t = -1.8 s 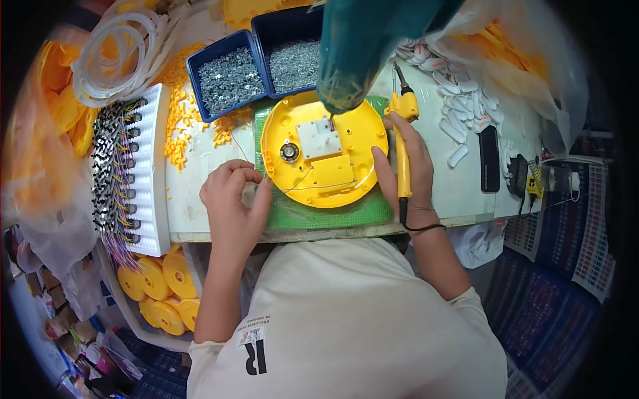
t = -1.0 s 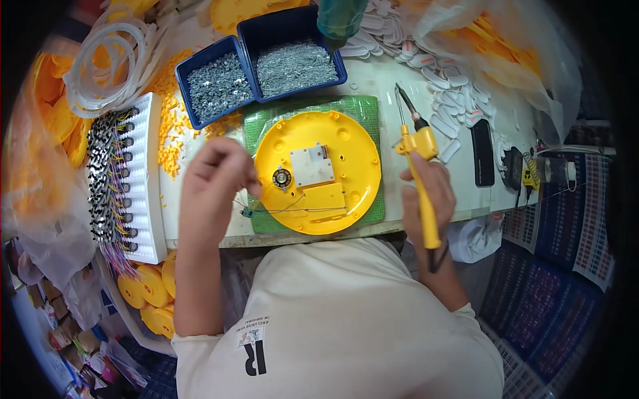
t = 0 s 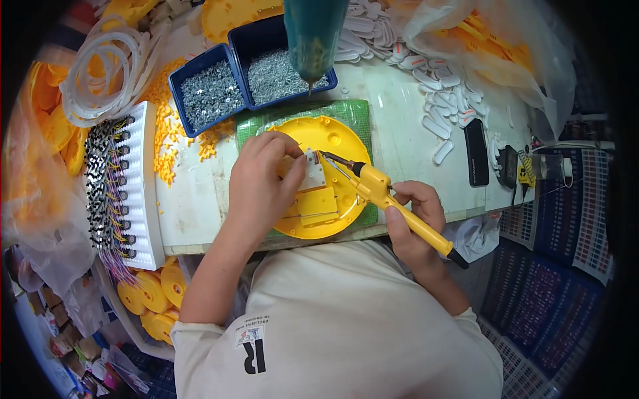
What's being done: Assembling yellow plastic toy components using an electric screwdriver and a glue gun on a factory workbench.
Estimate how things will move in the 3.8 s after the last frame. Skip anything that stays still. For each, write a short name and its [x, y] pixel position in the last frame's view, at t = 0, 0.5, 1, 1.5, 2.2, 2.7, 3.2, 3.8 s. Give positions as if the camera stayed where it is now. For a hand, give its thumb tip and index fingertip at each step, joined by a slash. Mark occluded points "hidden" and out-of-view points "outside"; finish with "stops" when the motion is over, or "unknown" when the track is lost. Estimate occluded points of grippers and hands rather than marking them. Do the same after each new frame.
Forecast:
yellow soldering iron: [384, 196] [382, 196] [378, 198] [381, 198] [395, 190] [412, 181] [402, 181] [397, 175]
left hand: [299, 159]/[293, 155] [302, 162]/[293, 160] [302, 163]/[293, 161] [302, 162]/[294, 160] [302, 162]/[294, 159] [291, 160]/[285, 149] [298, 171]/[296, 162] [304, 167]/[300, 165]
right hand: [387, 211]/[394, 184] [386, 213]/[392, 182] [380, 211]/[389, 186] [383, 211]/[394, 184] [397, 206]/[405, 174] [417, 191]/[419, 158] [409, 193]/[407, 162] [406, 190]/[398, 161]

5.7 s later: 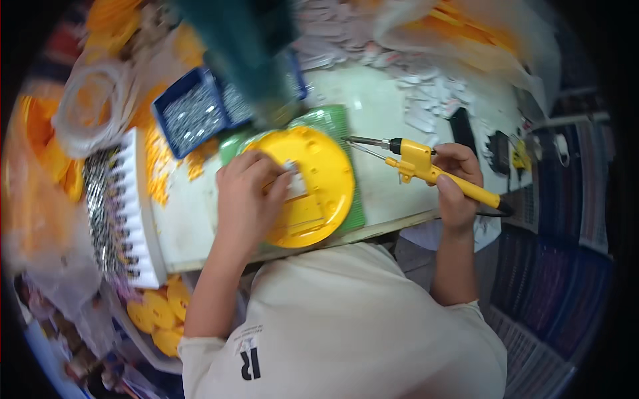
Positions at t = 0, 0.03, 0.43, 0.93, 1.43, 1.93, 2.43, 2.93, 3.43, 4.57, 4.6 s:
yellow soldering iron: [427, 168] [436, 167] [532, 209] [528, 181] stops
small green circuit board with wires: hidden hidden hidden hidden hidden hidden hidden [241, 225] [246, 207] stops
left hand: [284, 178]/[275, 179] [283, 179]/[274, 179] [267, 179]/[260, 178] [268, 178]/[262, 180] [268, 177]/[264, 168] [188, 211]/[186, 206] [206, 177]/[199, 173] [198, 173]/[192, 170] [191, 179]/[187, 176] [238, 207]/[243, 206] [238, 208]/[243, 206]
right hand: [440, 179]/[437, 144] [446, 180]/[443, 145] [531, 213]/[538, 205] [528, 186]/[529, 181] [458, 158]/[456, 146] [252, 247]/[238, 235] [249, 239]/[239, 231] [251, 229]/[237, 220] [254, 215]/[240, 203] stops

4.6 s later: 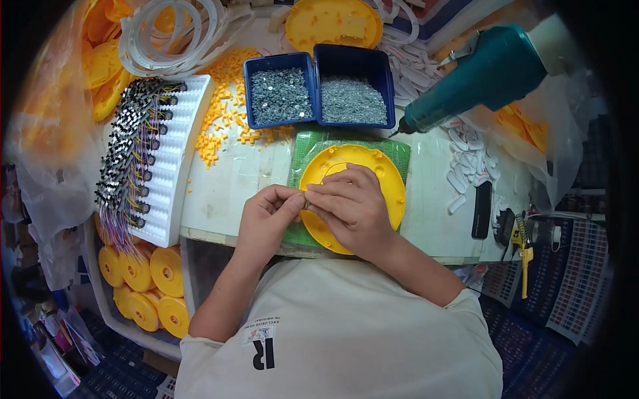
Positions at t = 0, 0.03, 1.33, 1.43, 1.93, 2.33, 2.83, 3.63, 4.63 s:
left hand: [301, 198]/[303, 198] [301, 198]/[303, 197] [300, 196]/[298, 188] [301, 197]/[298, 185] [294, 194]/[311, 181] [291, 194]/[301, 178] [292, 194]/[302, 182] [291, 194]/[297, 175] [299, 188]/[305, 174]
right hand: [317, 208]/[311, 196] [317, 208]/[310, 195] [321, 203]/[319, 179] [343, 195]/[342, 172] [354, 206]/[360, 181] [355, 205]/[361, 180] [352, 208]/[359, 180] [402, 105]/[406, 105] [364, 151]/[355, 139]

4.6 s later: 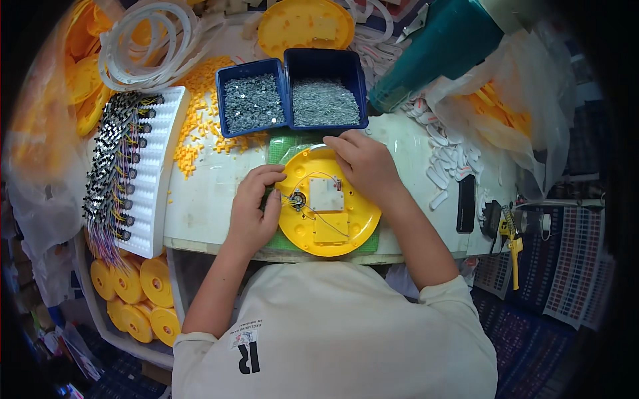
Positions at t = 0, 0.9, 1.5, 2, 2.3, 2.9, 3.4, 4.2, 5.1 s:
yellow round toy base with white gearbox: [327, 201] [404, 232] stops
yellow round cover with center hole: hidden [475, 102] [483, 96] [529, 160] [468, 161] [397, 161] [264, 203] [204, 217] [307, 200]
translucent white plastic ring: hidden outside outside outside outside outside outside outside [402, 226]
curved white plastic strip: [300, 149] [331, 143] [331, 143] [331, 143] [331, 143] [331, 143] [331, 143] [331, 143] hidden
left hand: [276, 193]/[281, 178] [261, 189]/[270, 178] [257, 186]/[267, 175] [246, 313]/[210, 268] unknown
right hand: [340, 152]/[330, 140] [463, 96]/[470, 91] [494, 103]/[497, 103] [508, 195]/[518, 201] [440, 237]/[456, 243] [390, 250]/[406, 253] [399, 156]/[408, 149] outside [372, 175]/[371, 159]

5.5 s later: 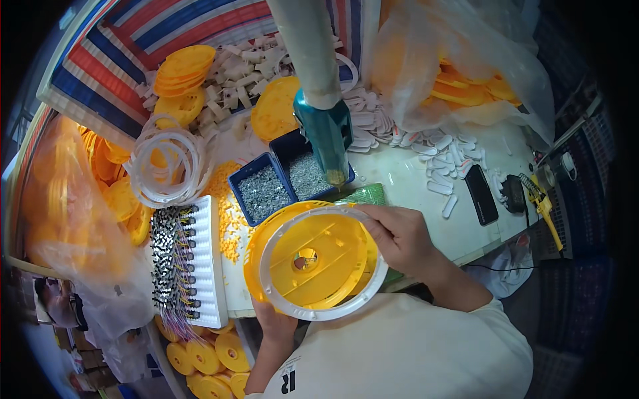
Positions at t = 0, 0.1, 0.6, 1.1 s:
yellow round cover with center hole: [305, 259] [304, 258] [318, 267] [303, 254]
translucent white plastic ring: [323, 263] [322, 268] [322, 268] [299, 256]
left hand: [266, 288]/[268, 257] [253, 294]/[270, 257] [240, 311]/[275, 255] [253, 277]/[252, 244]
right hand: [364, 222]/[357, 207] [365, 220]/[358, 205] [355, 223]/[346, 205] [358, 247]/[349, 238]

